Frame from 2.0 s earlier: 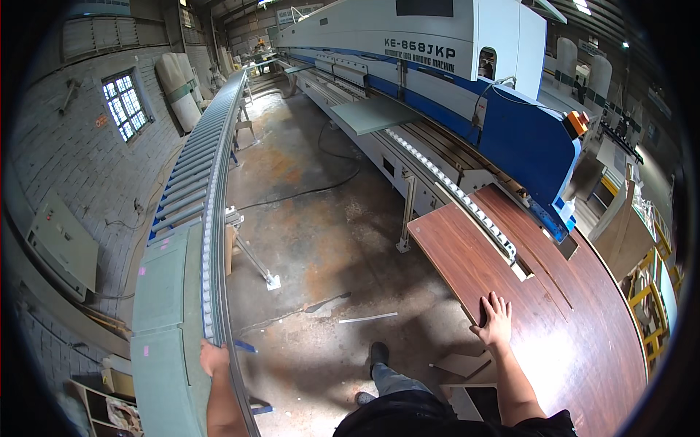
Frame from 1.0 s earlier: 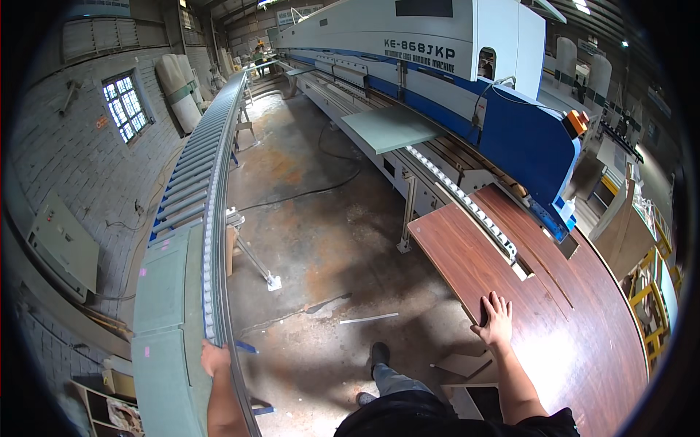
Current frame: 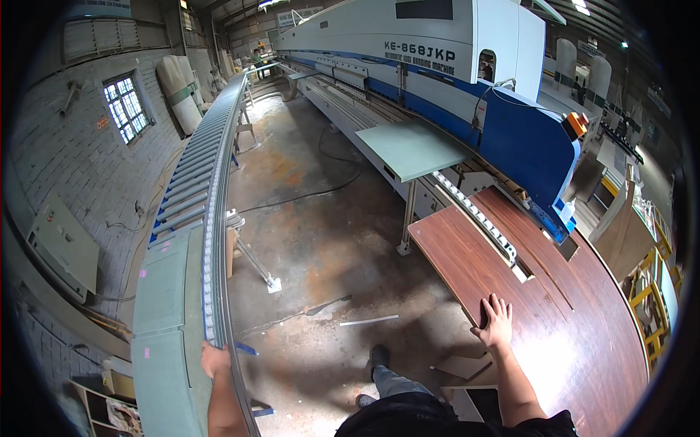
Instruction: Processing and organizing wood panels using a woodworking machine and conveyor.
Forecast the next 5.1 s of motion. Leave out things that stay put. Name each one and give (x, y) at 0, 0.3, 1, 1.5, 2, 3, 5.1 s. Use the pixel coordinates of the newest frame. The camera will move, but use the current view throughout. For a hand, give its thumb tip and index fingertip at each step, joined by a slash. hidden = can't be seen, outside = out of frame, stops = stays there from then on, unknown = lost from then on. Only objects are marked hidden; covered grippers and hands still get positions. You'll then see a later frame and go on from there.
gray-green rectangular wood panel: (412, 149) (412, 149) (412, 149) (412, 149) (412, 149) (565, 214) hidden
left hand: (224, 348)/(208, 347) (224, 349)/(207, 347) (223, 349)/(204, 344) (221, 348)/(202, 342) (221, 347)/(202, 341) (441, 225)/(436, 201) unknown

